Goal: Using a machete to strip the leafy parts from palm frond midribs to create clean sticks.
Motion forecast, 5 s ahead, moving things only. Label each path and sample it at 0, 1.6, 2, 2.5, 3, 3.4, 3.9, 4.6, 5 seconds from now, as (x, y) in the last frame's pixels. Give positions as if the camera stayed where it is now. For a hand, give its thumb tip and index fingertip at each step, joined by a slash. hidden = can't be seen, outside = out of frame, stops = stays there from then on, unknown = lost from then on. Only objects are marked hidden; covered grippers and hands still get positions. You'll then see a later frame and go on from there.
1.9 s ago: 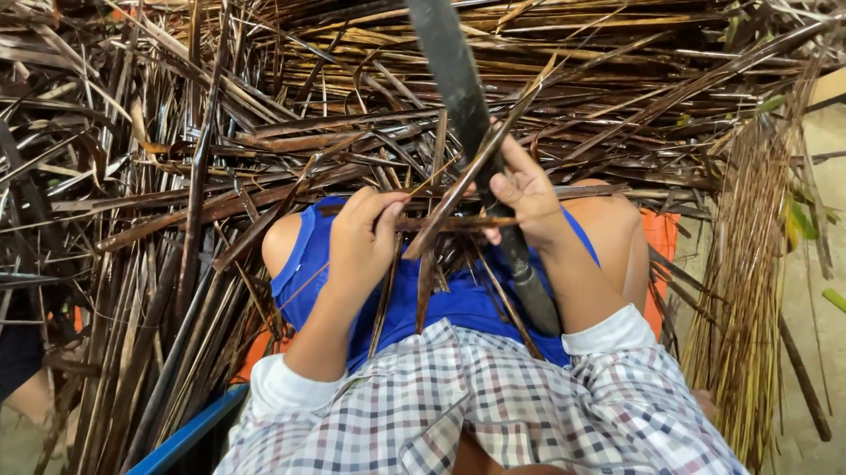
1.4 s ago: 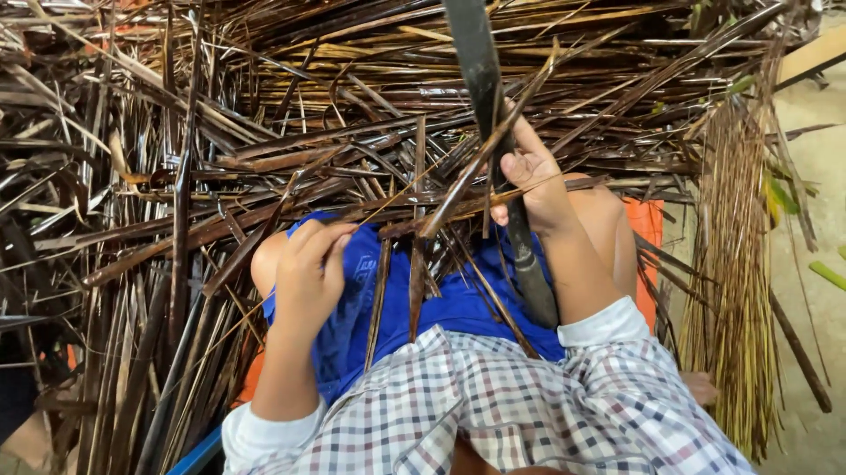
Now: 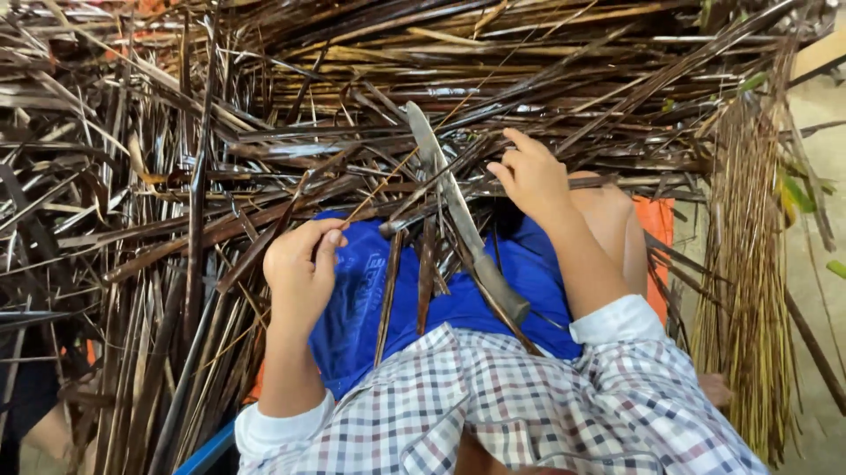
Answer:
machete: (459, 215) (459, 215) (459, 215) (459, 215) (477, 209) (551, 193) (572, 173) stops
thin palm midrib stick: (416, 154) (756, 245) hidden hidden hidden hidden hidden hidden hidden
narrow dark leaf scrap: hidden hidden (474, 143) (308, 54) (295, 147) hidden hidden hidden hidden
left hand: (334, 228)/(345, 228) (463, 190)/(441, 145) (438, 172)/(430, 154) (346, 137)/(336, 128) (376, 170)/(344, 156) (385, 213)/(379, 218) (404, 85)/(414, 85) (472, 180)/(464, 153) (473, 199)/(462, 191)
right hand: (491, 165)/(507, 174) (734, 293)/(780, 285) (523, 164)/(534, 126) (471, 178)/(476, 173) (465, 191)/(459, 181) (540, 181)/(539, 166) (572, 152)/(572, 151) stops

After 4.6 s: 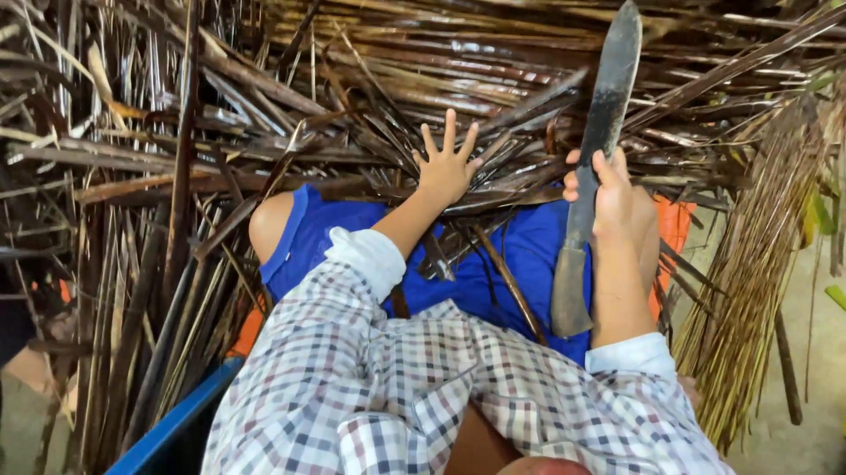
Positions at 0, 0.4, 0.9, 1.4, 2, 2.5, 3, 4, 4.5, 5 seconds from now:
machete: (591, 172) (589, 170) (593, 174) (595, 168) (595, 168) (597, 162) (599, 164) (611, 164) (611, 156) (630, 161)
left hand: (480, 160)/(475, 127) (477, 181)/(467, 167) (447, 133)/(443, 138) (439, 160)/(441, 155) (425, 146)/(429, 153) (437, 120)/(448, 121) (463, 41)/(466, 49) (440, 61)/(446, 59) unknown
right hand: (595, 153)/(598, 153) (593, 152)/(596, 154) (595, 149)/(600, 153) (595, 150)/(599, 151) (598, 142)/(603, 141) (598, 142)/(602, 143) (601, 141)/(606, 142) (616, 146)/(619, 147) (612, 145)/(614, 145) (631, 148)/(637, 150)

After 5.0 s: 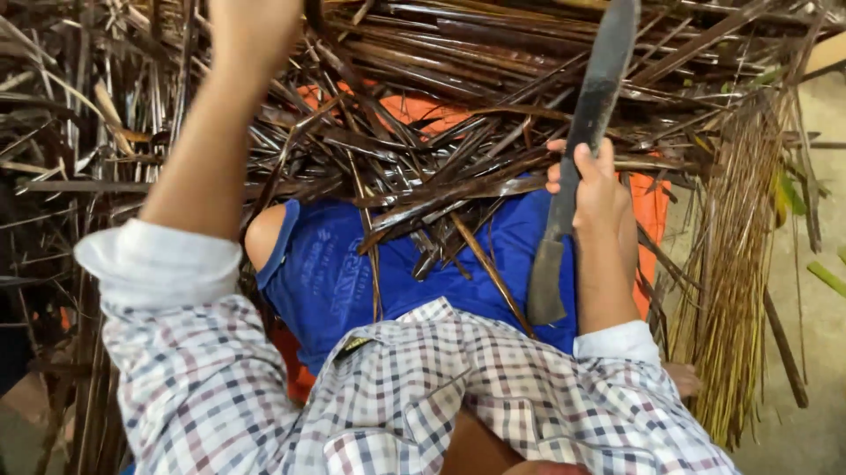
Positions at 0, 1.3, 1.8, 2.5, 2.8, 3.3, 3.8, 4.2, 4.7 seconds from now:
machete: (579, 156) (566, 169) (557, 169) (673, 158) (697, 179) (581, 173) (590, 158) (599, 152) (668, 156)
brown palm leaflet with golden rib: (185, 59) (158, 137) (169, 137) (361, 144) (418, 157) (415, 149) stops
left hand: outside (76, 191)/(80, 198) (160, 228)/(152, 213) (333, 178)/(365, 153) (471, 163)/(468, 160) (441, 61)/(447, 52) (433, 78)/(442, 58) (432, 67)/(437, 63) (402, 48)/(401, 64)
right hand: (579, 144)/(585, 146) (564, 152)/(566, 149) (556, 152)/(560, 148) (667, 153)/(679, 154) (703, 164)/(722, 154) (582, 169)/(581, 159) (589, 138)/(588, 137) (603, 143)/(601, 145) (664, 157)/(673, 152)

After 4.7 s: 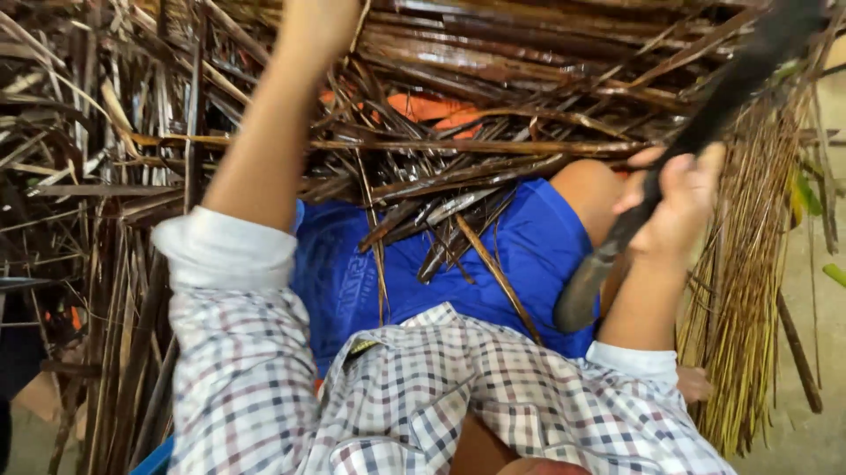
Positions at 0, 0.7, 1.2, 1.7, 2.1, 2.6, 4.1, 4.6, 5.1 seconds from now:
machete: (681, 156) (489, 161) (453, 183) (488, 178) (506, 155) (440, 176) (428, 197) stops
long glossy brown palm leaflet: hidden (433, 159) (334, 144) (447, 74) (505, 75) (481, 62) (513, 62) (519, 57) (496, 67)
left hand: (412, 49)/(410, 65) (337, 196)/(347, 191) (283, 124)/(281, 131) (443, 216)/(415, 181) (467, 205)/(465, 188) (441, 172)/(436, 141) (433, 193)/(446, 180) (438, 199)/(455, 194) (410, 191)/(430, 192)
right hand: (677, 157)/(686, 152) (492, 193)/(493, 142) (452, 188)/(444, 178) (483, 164)/(482, 157) (505, 150)/(507, 146) (447, 192)/(457, 154) (444, 218)/(453, 159) stops

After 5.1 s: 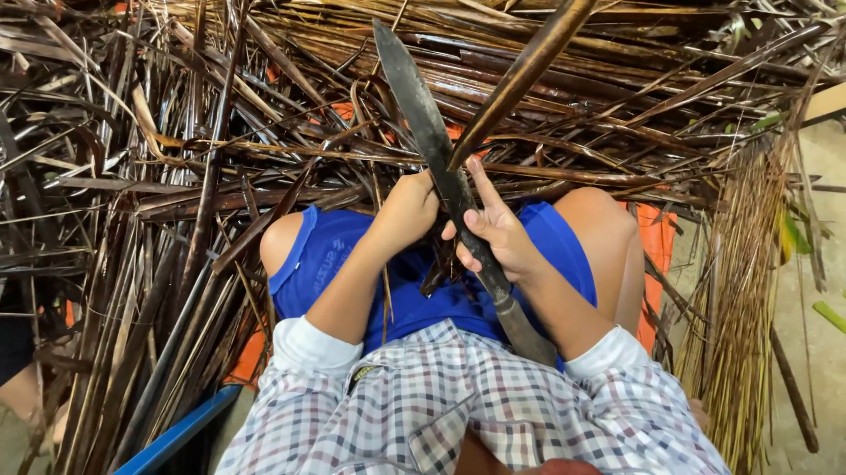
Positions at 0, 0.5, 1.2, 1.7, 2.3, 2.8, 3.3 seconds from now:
long glossy brown palm leaflet: (522, 77) (520, 80) (577, 95) (520, 96) (547, 106) (506, 105) (515, 105)
left hand: (433, 188)/(450, 191) (453, 181)/(459, 191) (450, 183)/(456, 196) (450, 179)/(453, 174) (458, 183)/(462, 181) (465, 180)/(460, 176) (464, 187)/(461, 180)

